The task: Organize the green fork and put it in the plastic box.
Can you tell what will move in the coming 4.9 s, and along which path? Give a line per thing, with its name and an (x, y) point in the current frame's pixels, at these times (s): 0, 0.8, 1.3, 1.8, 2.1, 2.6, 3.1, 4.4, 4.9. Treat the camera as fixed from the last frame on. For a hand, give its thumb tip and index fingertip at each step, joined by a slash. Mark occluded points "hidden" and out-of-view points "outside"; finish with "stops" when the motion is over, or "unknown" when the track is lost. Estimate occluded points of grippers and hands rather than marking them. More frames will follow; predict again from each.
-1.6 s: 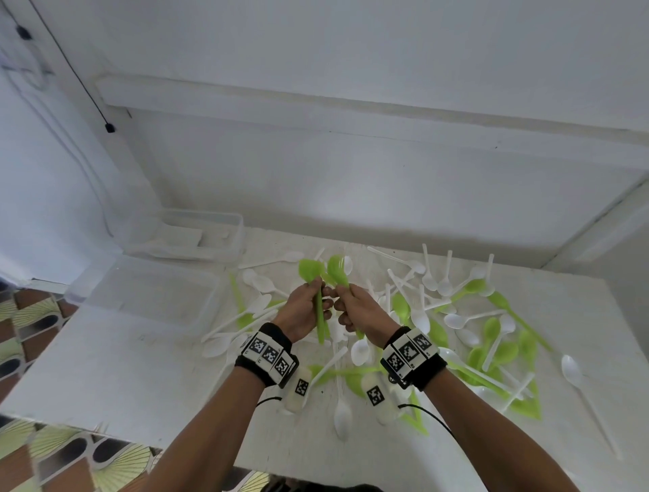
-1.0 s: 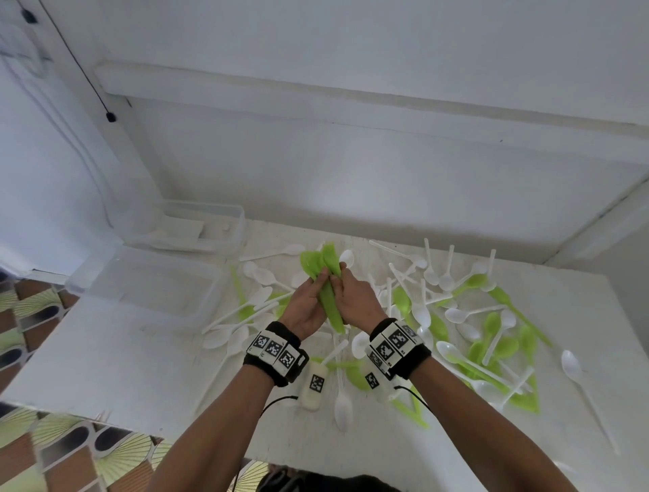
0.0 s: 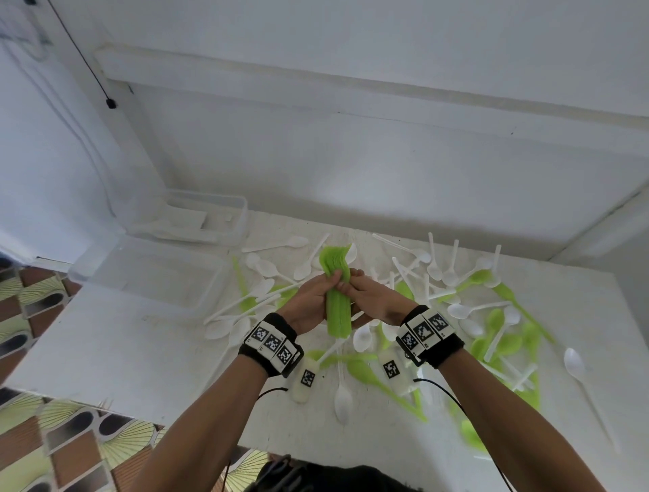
stacked bundle of green plastic cutlery: (338, 291) (296, 294) (277, 288) (278, 280) (253, 281) (181, 257) hidden hidden hidden
left hand: (338, 270)/(357, 276) (303, 262)/(310, 257) (276, 247)/(278, 242) (275, 236)/(275, 230) (252, 236)/(252, 235) (167, 224)/(177, 205) unknown
right hand: (337, 282)/(332, 292) (280, 301)/(278, 307) (271, 282)/(256, 293) (284, 261)/(253, 280) (252, 258)/(230, 276) (171, 234)/(160, 247) unknown

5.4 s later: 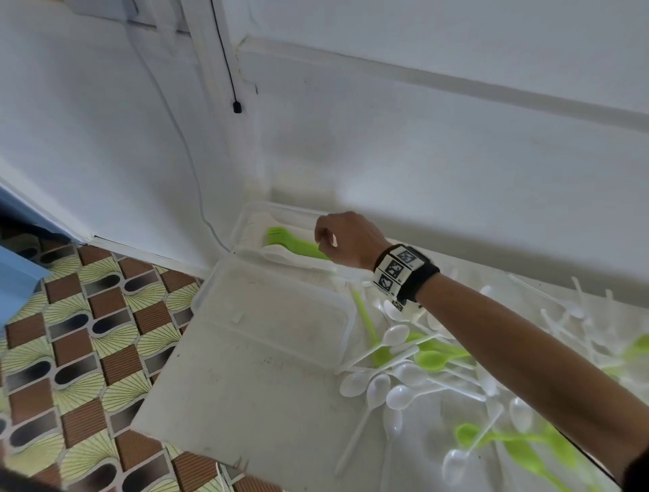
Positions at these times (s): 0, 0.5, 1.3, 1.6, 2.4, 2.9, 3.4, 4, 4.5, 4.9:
large bunch of green plastic spoons: hidden hidden hidden (437, 351) (451, 355) (509, 333) (552, 349) (539, 376) (497, 433) (539, 402)
small bunch of green plastic spoons: hidden hidden hidden hidden hidden (465, 365) (477, 366) (488, 336) (477, 365) (527, 402)

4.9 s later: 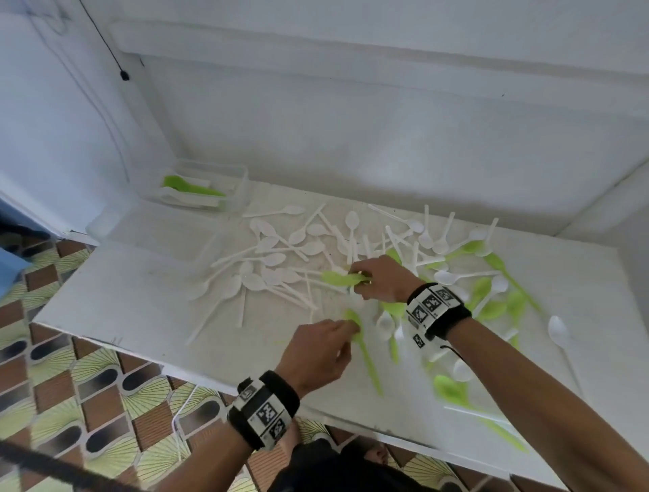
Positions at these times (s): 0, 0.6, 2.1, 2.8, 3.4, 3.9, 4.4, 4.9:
large bunch of green plastic spoons: (347, 279) (406, 268) (417, 298) (488, 260) (486, 243) (471, 241) (485, 245) (492, 259)
small bunch of green plastic spoons: (326, 272) (386, 311) (396, 257) (388, 245) (375, 228) (387, 218) (378, 225) (390, 241)
left hand: (346, 347)/(355, 333) (373, 347)/(385, 341) (391, 260)/(391, 253) (392, 262)/(374, 257) (382, 239)/(379, 242) (399, 231)/(390, 241) (384, 234)/(370, 213) (398, 248)/(377, 258)
right hand: (356, 288)/(352, 282) (391, 272)/(400, 291) (402, 312)/(410, 298) (459, 256)/(465, 278) (468, 228)/(470, 239) (456, 245)/(469, 258) (468, 249)/(465, 259) (475, 268)/(479, 269)

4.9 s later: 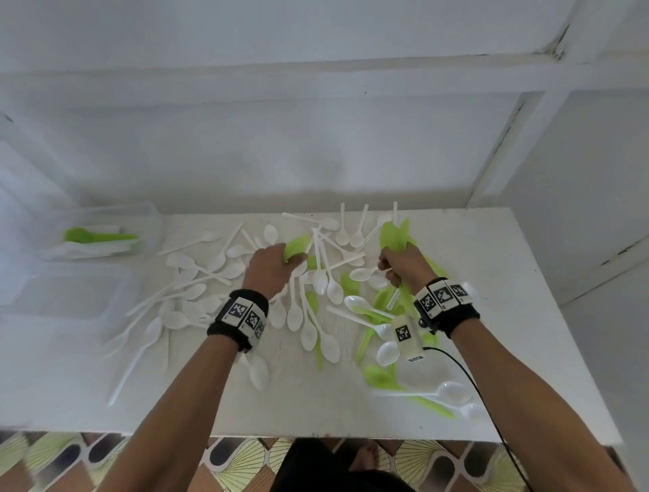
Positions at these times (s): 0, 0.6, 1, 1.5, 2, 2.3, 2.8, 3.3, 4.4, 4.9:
large bunch of green plastic spoons: (396, 243) (367, 273) (370, 299) (397, 262) (412, 272) (406, 270) (360, 283) (355, 278) (437, 271) (402, 257)
small bunch of green plastic spoons: (297, 249) (303, 301) (303, 300) (308, 263) (324, 273) (318, 267) (317, 256) (314, 257) (302, 236) (325, 255)
left hand: (305, 254)/(288, 268) (297, 308)/(289, 307) (293, 309)/(288, 307) (310, 270)/(312, 279) (340, 266)/(338, 275) (342, 256)/(332, 270) (306, 260)/(307, 260) (314, 265)/(304, 263) (319, 248)/(307, 257) (335, 260)/(324, 260)
right hand: (383, 255)/(387, 255) (357, 285)/(364, 284) (369, 317)/(382, 303) (379, 273)/(387, 282) (382, 279)/(383, 276) (382, 280)/(380, 284) (361, 287)/(371, 289) (350, 291)/(367, 295) (420, 270)/(427, 279) (401, 273)/(410, 253)

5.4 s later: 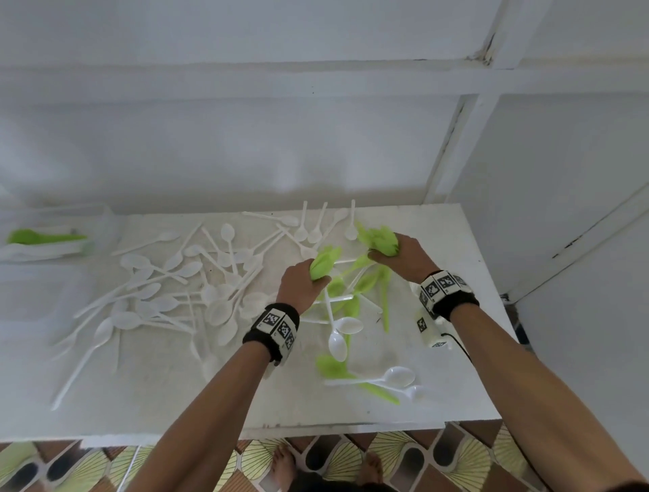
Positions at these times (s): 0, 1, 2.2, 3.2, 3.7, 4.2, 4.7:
large bunch of green plastic spoons: (382, 242) (386, 264) (365, 227) (407, 226) (363, 304) (318, 334) (335, 254)
small bunch of green plastic spoons: (323, 264) (297, 242) (355, 276) (362, 287) (323, 244) (269, 255) (253, 261)
left hand: (330, 277)/(320, 278) (305, 244)/(297, 245) (346, 292)/(342, 292) (354, 312)/(345, 304) (346, 254)/(331, 257) (290, 258)/(279, 257) (277, 265)/(272, 268)
right hand: (371, 254)/(375, 247) (377, 277)/(392, 281) (370, 244)/(379, 233) (391, 227)/(393, 235) (351, 340)/(360, 316) (323, 356)/(335, 344) (316, 261)/(321, 261)

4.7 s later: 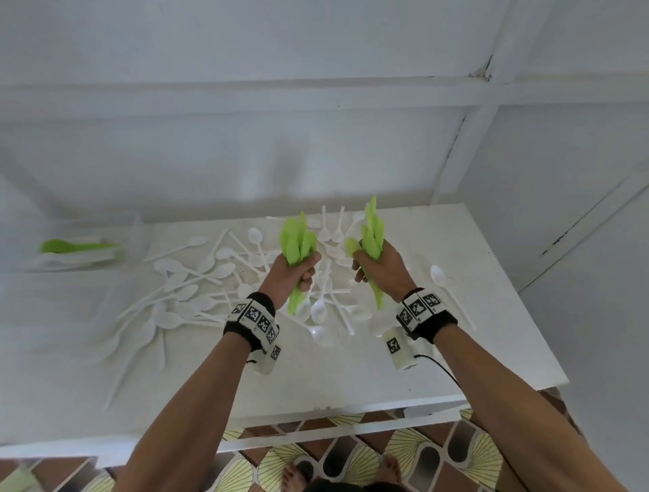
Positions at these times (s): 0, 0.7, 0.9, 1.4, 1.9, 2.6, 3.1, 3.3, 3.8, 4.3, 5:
large bunch of green plastic spoons: (372, 246) (318, 236) (303, 217) (274, 213) (240, 205) (232, 195) (230, 202) (236, 204) (224, 200) (213, 197) (210, 206)
small bunch of green plastic spoons: (297, 256) (267, 256) (260, 239) (242, 232) (193, 229) (182, 229) (183, 234) (176, 233) (180, 239) (183, 243) (167, 248)
left hand: (320, 258)/(315, 262) (288, 244)/(291, 256) (279, 230)/(277, 245) (260, 229)/(250, 240) (199, 218)/(216, 231) (197, 223)/(208, 228) (196, 229)/(200, 244) (187, 221)/(207, 229) (187, 224)/(214, 239) (196, 243)/(213, 240) (172, 244)/(210, 249)
right hand: (356, 253)/(358, 253) (294, 233)/(301, 239) (280, 215)/(287, 223) (248, 215)/(258, 223) (211, 214)/(222, 206) (211, 201)/(222, 199) (209, 212)/(220, 208) (208, 211)/(221, 205) (198, 210)/(207, 201) (195, 213)/(200, 201) (183, 215)/(187, 211)

